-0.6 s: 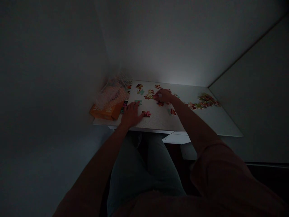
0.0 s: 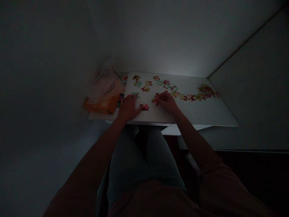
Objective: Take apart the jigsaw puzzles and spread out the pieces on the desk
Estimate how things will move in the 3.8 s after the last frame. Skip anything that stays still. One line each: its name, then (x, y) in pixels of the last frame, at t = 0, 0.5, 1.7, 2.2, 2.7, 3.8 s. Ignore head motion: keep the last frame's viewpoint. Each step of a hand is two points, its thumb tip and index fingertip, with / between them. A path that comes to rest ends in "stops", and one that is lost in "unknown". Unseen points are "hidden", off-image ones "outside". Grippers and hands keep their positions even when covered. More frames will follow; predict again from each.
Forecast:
pink and green floral puzzle piece: (156, 99) (153, 107) (151, 106) stops
right hand: (155, 98)/(159, 97) (151, 106)/(155, 107) (175, 106)/(176, 102) (172, 106)/(171, 103) stops

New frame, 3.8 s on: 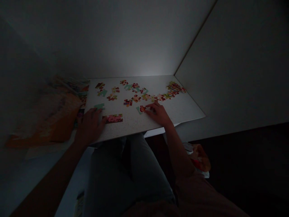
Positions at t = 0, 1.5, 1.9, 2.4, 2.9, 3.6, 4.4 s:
yellow puzzle piece: (146, 97) (144, 99) (129, 110) (131, 111) (130, 113) (131, 109) (150, 103)
right hand: (145, 111)/(145, 108) (145, 98)/(150, 97) (132, 110)/(140, 110) (133, 111)/(133, 106) (132, 112)/(132, 108) (135, 109)/(136, 105) (153, 102)/(156, 101)

